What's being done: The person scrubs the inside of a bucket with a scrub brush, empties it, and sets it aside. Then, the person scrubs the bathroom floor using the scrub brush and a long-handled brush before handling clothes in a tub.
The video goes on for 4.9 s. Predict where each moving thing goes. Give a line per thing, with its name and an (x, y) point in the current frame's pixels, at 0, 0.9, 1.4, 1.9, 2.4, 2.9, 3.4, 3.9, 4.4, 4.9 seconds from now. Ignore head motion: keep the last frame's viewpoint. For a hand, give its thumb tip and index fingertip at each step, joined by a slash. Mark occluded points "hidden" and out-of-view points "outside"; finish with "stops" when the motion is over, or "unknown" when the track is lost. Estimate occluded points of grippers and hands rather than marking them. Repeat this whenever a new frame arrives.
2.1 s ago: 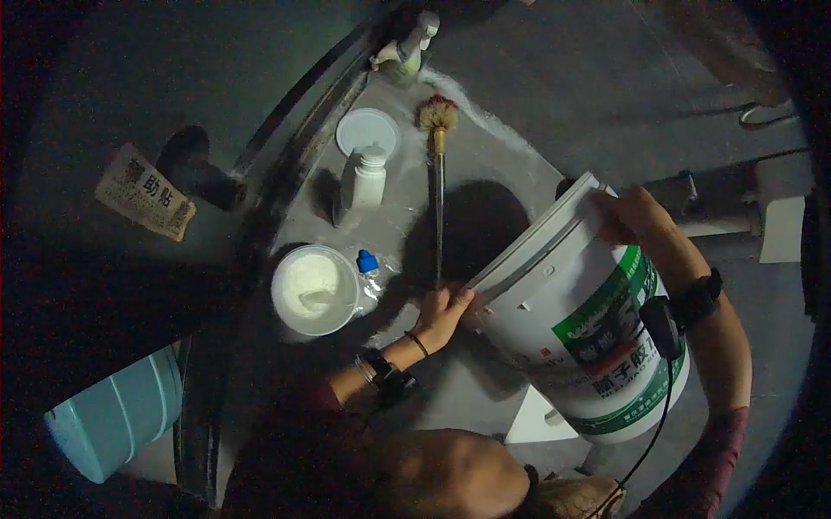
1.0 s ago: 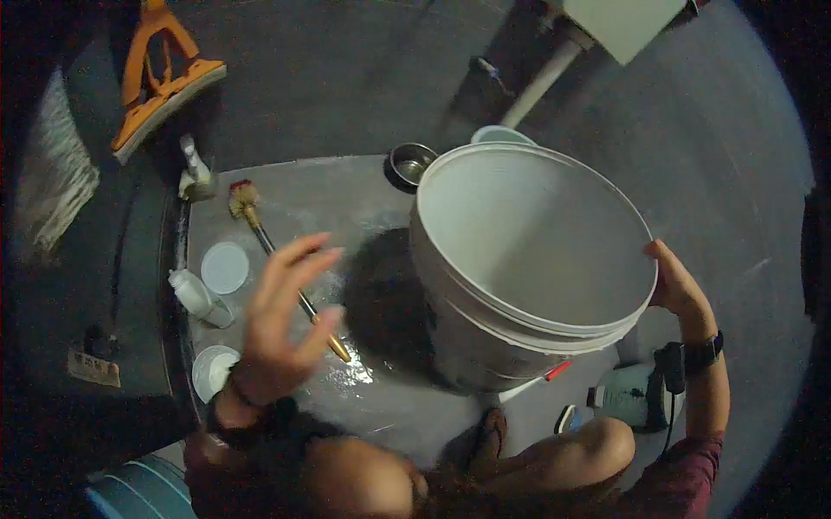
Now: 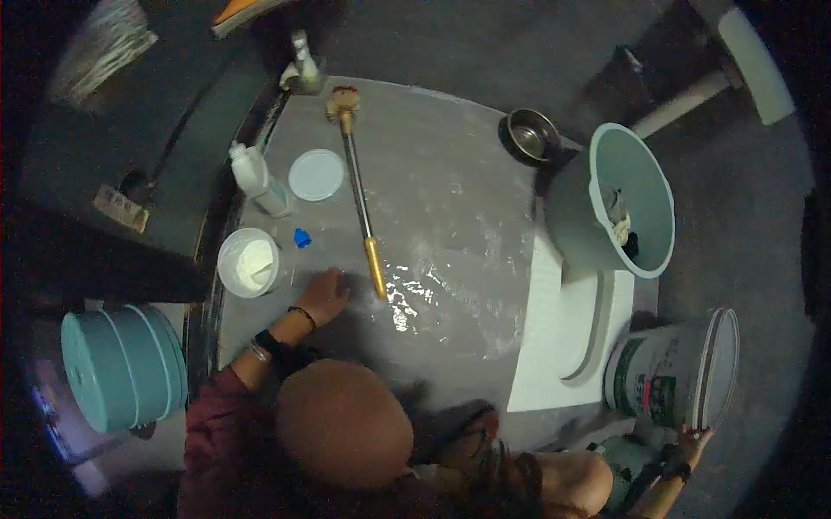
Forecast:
long-handled brush: (360, 195) (348, 178) (345, 209) (343, 183) (335, 189) (337, 198) (328, 197) (325, 196) (332, 202) (348, 240)
blue and white scrub brush: (553, 461) (553, 461) (553, 461) (558, 452) (549, 456) (567, 405) (437, 305) (434, 275) (366, 256) (364, 196)
left hand: (348, 288)/(340, 273) (382, 234)/(374, 245) (346, 281)/(343, 267) (327, 252)/(322, 240) (322, 252)/(319, 250) (327, 256)/(324, 257) (309, 275)/(303, 268) (303, 273)/(296, 259) (308, 268)/(304, 268) (261, 297)/(260, 297)
right hand: (701, 423)/(707, 422) (426, 202)/(449, 188) (514, 258)/(515, 252) (559, 462)/(567, 453) (556, 451)/(551, 449) (574, 401)/(569, 404) (440, 327)/(454, 304) (434, 294)/(441, 276) (393, 269)/(393, 248) (399, 219)/(410, 197)

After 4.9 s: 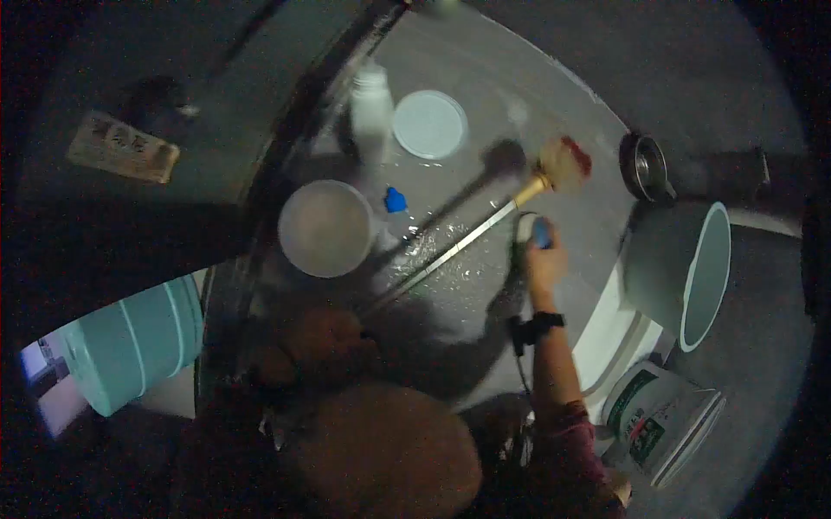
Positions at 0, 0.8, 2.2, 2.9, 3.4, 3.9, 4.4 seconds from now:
long-handled brush: (461, 244) (390, 356) (349, 378) stops
blue and white scrub brush: (535, 234) (580, 217) (499, 243) (484, 237) (537, 227) (554, 216) (542, 241)
clear tub of white powder: (327, 228) (327, 228) (394, 223) (234, 326) (230, 288) stops
white detergent bottle: (371, 112) (371, 112) (371, 112) (371, 112) (371, 112) (371, 112) (438, 204)
left hand: (350, 316)/(344, 310) (304, 404)/(298, 392) (355, 233)/(344, 234) (216, 372)/(222, 361) (233, 341)/(248, 343) (506, 130)/(447, 71) (459, 256)/(400, 198)
right hand: (529, 241)/(547, 219) (572, 210)/(578, 185) (493, 239)/(494, 211) (485, 238)/(484, 211) (531, 218)/(533, 187) (531, 218)/(534, 188) (527, 221)/(528, 192)

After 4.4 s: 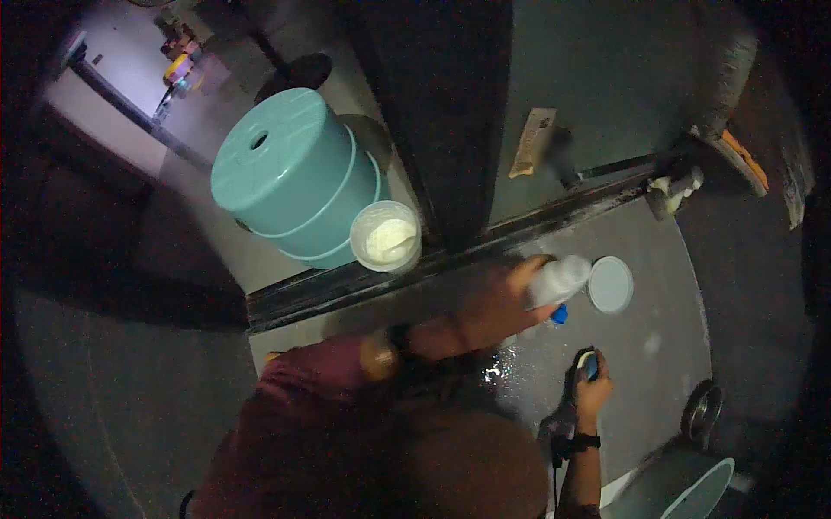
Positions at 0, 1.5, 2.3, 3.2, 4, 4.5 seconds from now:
white detergent bottle: (556, 282) (327, 213) (334, 216) stops
round white plastic lid: (610, 284) (610, 284) (616, 286) (445, 313) (317, 283) (317, 283)
small blue bottle cap: (560, 314) (560, 314) (560, 314) (560, 314) (560, 314) (444, 312)
left hand: (550, 304)/(546, 256) (342, 221)/(307, 198) (601, 304)/(611, 283) (417, 349)/(440, 338) (441, 340)/(447, 325) (560, 318)/(564, 313)

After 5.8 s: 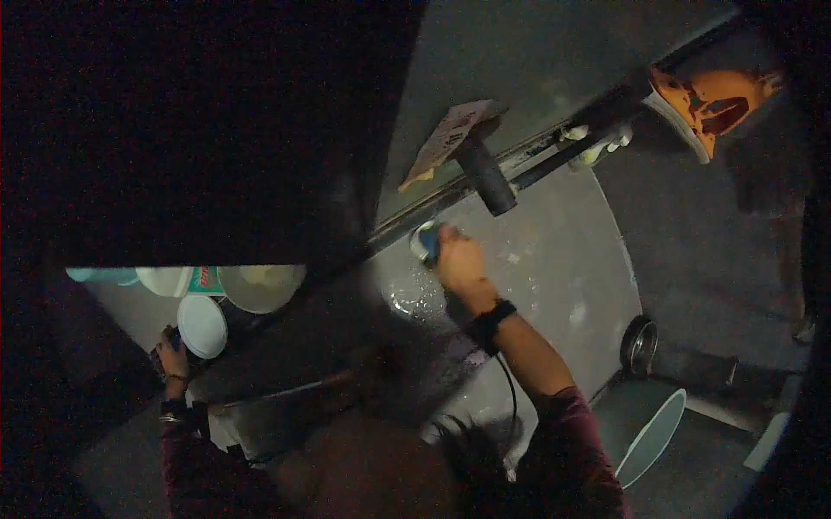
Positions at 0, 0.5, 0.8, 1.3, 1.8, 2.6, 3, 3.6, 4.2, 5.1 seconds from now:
blue and white scrub brush: (427, 243) (416, 251) (443, 229) (483, 235) (450, 258) (522, 225) (558, 208) (533, 166) (480, 198) (514, 173)
dark-framed glass door: (480, 78) (480, 78) (455, 68) (430, 66) (412, 48) (324, 3) (762, 150) (762, 150) (672, 91) (652, 86)
left hand: (180, 338)/(166, 324) (147, 326)/(110, 307) (133, 309)/(55, 248) (189, 228)/(167, 198) (206, 207)/(172, 152) (282, 203)/(227, 139) unknown
right hand: (444, 246)/(458, 223) (431, 253)/(450, 235) (431, 231)/(455, 231) (491, 234)/(506, 240) (459, 272)/(472, 252) (484, 223)/(494, 212) (559, 227)/(566, 205) (525, 169)/(537, 170) (486, 204)/(494, 192) (512, 162)/(510, 175)

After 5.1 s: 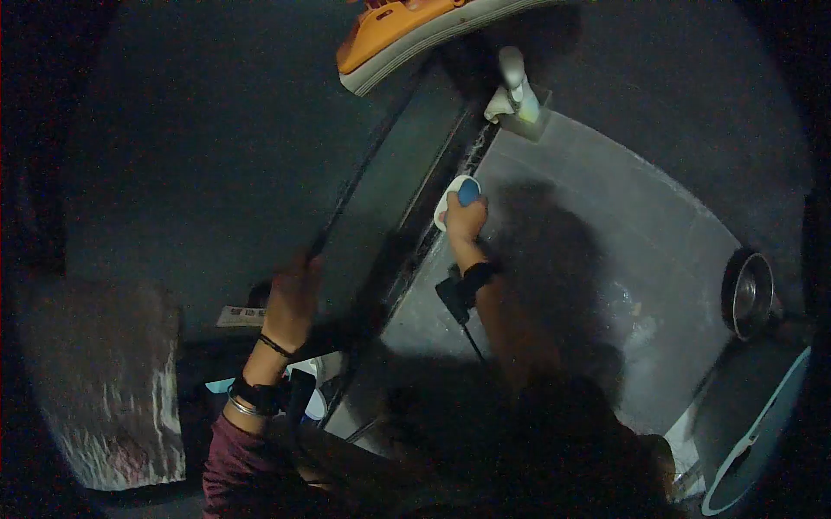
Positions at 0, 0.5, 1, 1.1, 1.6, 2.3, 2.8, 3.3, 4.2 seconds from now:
blue and white scrub brush: (461, 200) (475, 171) (470, 185) (478, 171) (473, 131) (470, 162) (657, 289) (631, 235) (645, 211)
dark-framed glass door: (247, 182) (253, 180) (251, 181) (245, 184) (321, 130) (317, 132) (298, 208) (292, 210) (250, 107)
left hand: (317, 267)/(315, 254) (317, 267)/(313, 254) (319, 265)/(315, 257) (319, 265)/(316, 264) (339, 272)/(337, 255) (330, 249)/(330, 227) (306, 277)/(309, 256) (285, 283)/(291, 261) (322, 247)/(316, 221)
right hand: (445, 195)/(464, 201) (461, 160)/(477, 171) (461, 173)/(469, 183) (473, 155)/(479, 167) (435, 128)/(464, 123) (472, 186)/(490, 146) (647, 292)/(668, 276) (620, 253)/(637, 231) (629, 213)/(641, 213)

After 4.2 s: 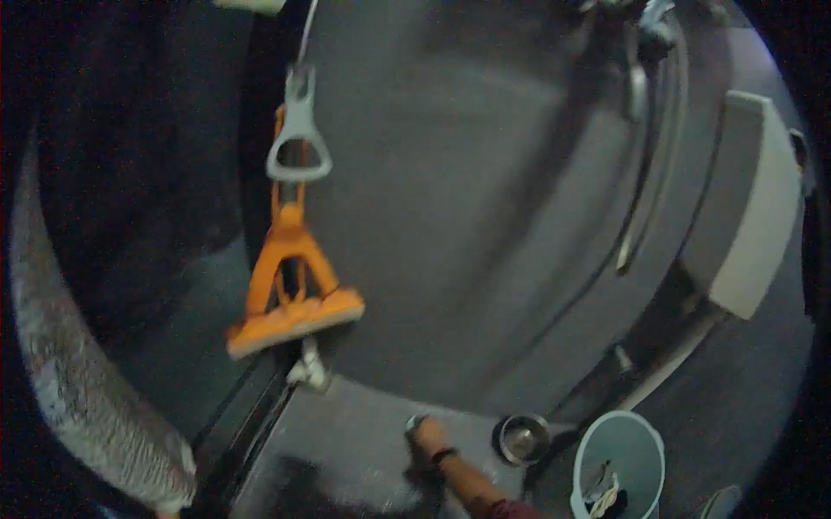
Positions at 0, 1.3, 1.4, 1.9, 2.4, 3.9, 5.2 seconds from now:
blue and white scrub brush: (415, 424) (378, 425) (377, 425) (386, 417) (331, 433) (299, 380) (344, 467)
dark-framed glass door: (156, 311) (149, 371) (149, 371) (149, 371) (149, 371) (156, 370) (161, 393)
clear holder with white brush: (309, 368) (314, 361) (314, 364) (287, 460) (272, 484) stops
left hand: (198, 442)/(195, 422) (326, 383)/(319, 377) (326, 389)/(319, 387) (291, 483)/(287, 479) (246, 509)/(239, 490) (187, 463)/(184, 443) (186, 460)/(187, 444)
right hand: (404, 428)/(414, 427) (374, 429)/(386, 421) (374, 429)/(386, 420) (381, 419)/(396, 409) (338, 436)/(341, 420) (301, 383)/(309, 372) (356, 464)/(360, 447)

